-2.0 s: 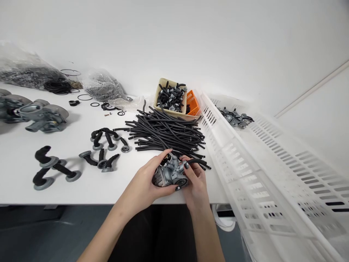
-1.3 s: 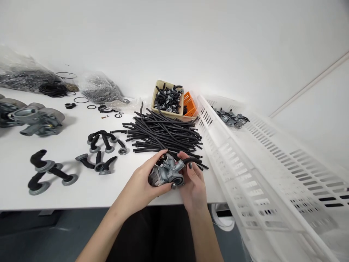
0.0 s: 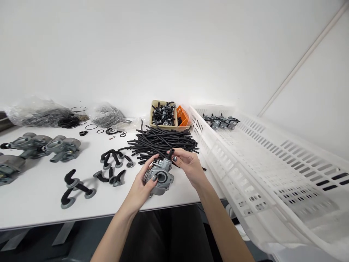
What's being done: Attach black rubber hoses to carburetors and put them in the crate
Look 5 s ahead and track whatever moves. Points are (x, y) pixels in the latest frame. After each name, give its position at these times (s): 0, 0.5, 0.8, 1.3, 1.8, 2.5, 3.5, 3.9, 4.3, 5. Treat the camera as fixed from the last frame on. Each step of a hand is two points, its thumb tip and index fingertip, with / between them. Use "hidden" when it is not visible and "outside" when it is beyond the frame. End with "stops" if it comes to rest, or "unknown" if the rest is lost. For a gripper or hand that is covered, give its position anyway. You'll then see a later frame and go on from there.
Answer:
grey metal carburetor: (159, 177) (145, 174) (143, 171) stops
short bent black hose with metal cap: (170, 155) (144, 146) (139, 146) (137, 146) (139, 146) (143, 146) (144, 148) stops
long black rubber hose: hidden hidden hidden (234, 179) (220, 172) (190, 183) (187, 185) (186, 205) (182, 196) (189, 198)
left hand: (159, 173)/(157, 156) (140, 166)/(149, 161) (136, 162)/(145, 158) (131, 162)/(144, 159) (135, 162)/(144, 161) (144, 162)/(141, 157) (147, 165)/(141, 158) unknown
right hand: (173, 156)/(170, 153) (176, 150)/(174, 148) (177, 145)/(175, 146) (213, 161)/(203, 158) (193, 159)/(191, 156) (176, 181)/(173, 179) (166, 183)/(163, 183) (164, 184)/(161, 184) (163, 182)/(163, 184) (164, 179)/(168, 192)

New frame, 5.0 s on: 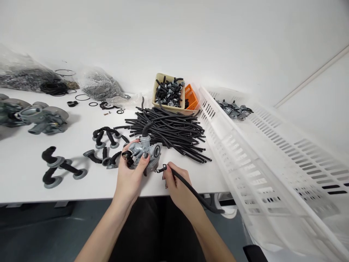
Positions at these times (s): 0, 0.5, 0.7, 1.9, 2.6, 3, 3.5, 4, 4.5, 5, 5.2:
grey metal carburetor: (143, 154) (143, 153) (144, 154) (158, 173) (159, 182) (158, 187) (161, 180) (157, 164) (152, 160) stops
short bent black hose with metal cap: (146, 130) (143, 128) (146, 129) (167, 146) (174, 158) (175, 167) (175, 155) (169, 141) (163, 137) stops
long black rubber hose: (194, 192) (190, 196) (191, 196) (175, 158) (159, 158) (155, 164) (144, 170) (158, 170) (159, 165) stops
left hand: (148, 151)/(140, 143) (146, 149)/(137, 140) (147, 149)/(139, 140) (151, 164)/(158, 152) (149, 154)/(161, 156) (153, 156)/(165, 159) (152, 160)/(163, 153) (159, 159)/(156, 143) (157, 159)/(148, 143) stops
right hand: (166, 167)/(169, 182) (163, 171)/(165, 183) (163, 169)/(166, 181) (167, 176)/(178, 164) (166, 196)/(173, 158) (166, 200)/(177, 155) (176, 188)/(183, 152) (183, 167)/(181, 162) (169, 182)/(162, 181) (174, 177)/(167, 181) (173, 177)/(167, 180)

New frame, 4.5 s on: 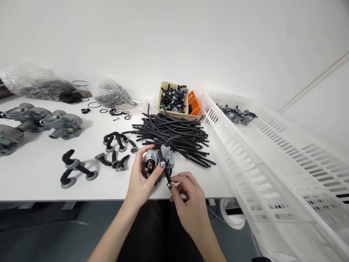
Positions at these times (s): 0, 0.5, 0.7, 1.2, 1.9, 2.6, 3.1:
grey metal carburetor: (159, 163) (158, 163) (158, 162) (158, 162) (160, 164) (160, 163) (157, 170)
long black rubber hose: (165, 167) (165, 166) (164, 166) (165, 164) (166, 169) (172, 165) (156, 179)
left hand: (163, 162)/(155, 147) (162, 161)/(155, 147) (161, 161)/(154, 147) (162, 160)/(154, 146) (163, 161)/(156, 148) (159, 158)/(155, 147) (152, 158)/(157, 157)
right hand: (175, 185)/(168, 183) (179, 180)/(173, 183) (178, 179)/(173, 182) (178, 176)/(174, 178) (166, 174)/(173, 152) (171, 171)/(177, 150) (170, 141)/(165, 131)

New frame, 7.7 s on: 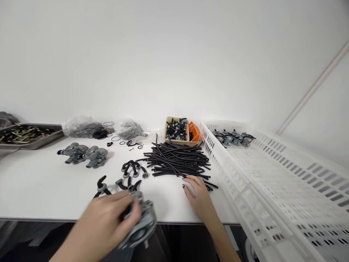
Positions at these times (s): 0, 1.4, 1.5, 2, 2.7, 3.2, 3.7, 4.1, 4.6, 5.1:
grey metal carburetor: hidden (174, 191) (174, 191) (175, 190) (187, 193) stops
short bent black hose with metal cap: hidden hidden (185, 131) (198, 166) (209, 180) (209, 181) (211, 181) (208, 184) (207, 186) (206, 186)
right hand: (187, 186)/(182, 181) (180, 130)/(181, 129) (184, 128)/(185, 127) (200, 166)/(197, 163) (208, 179)/(205, 179) (205, 181)/(205, 180) (209, 182)/(207, 177) (206, 185)/(203, 179) (205, 187)/(202, 181) (203, 187)/(200, 182)

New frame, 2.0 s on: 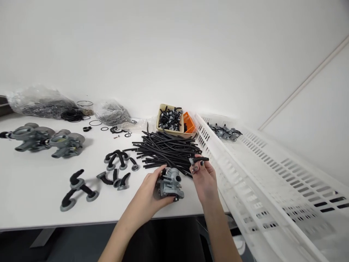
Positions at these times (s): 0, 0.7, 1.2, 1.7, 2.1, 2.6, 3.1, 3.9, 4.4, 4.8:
grey metal carburetor: (170, 184) (184, 188) stops
short bent black hose with metal cap: (198, 159) (205, 173) (206, 175) (208, 174) (206, 178) (206, 180) stops
left hand: (169, 195)/(165, 166) (184, 195)/(183, 171) (185, 197)/(184, 173) (182, 197)/(182, 172) (182, 194)/(184, 171) (182, 195)/(185, 172) (184, 195)/(185, 171) (187, 197)/(185, 170) stops
right hand: (201, 160)/(197, 156) (205, 173)/(201, 172) (203, 175)/(202, 173) (206, 175)/(204, 170) (205, 179)/(201, 173) (203, 181)/(200, 174) (202, 181)/(198, 176) stops

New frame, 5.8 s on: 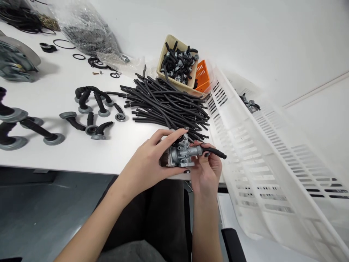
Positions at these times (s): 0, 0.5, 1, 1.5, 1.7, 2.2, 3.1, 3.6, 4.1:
short bent black hose with metal cap: (211, 151) (210, 145) (210, 144) (207, 143) (208, 142) (208, 146) stops
right hand: (205, 149)/(203, 146) (207, 148)/(204, 141) (200, 149)/(198, 141) (200, 147)/(197, 141) (200, 146)/(197, 142) (199, 147)/(196, 143) (199, 146)/(194, 142) (198, 145)/(195, 138) (202, 147)/(195, 142)

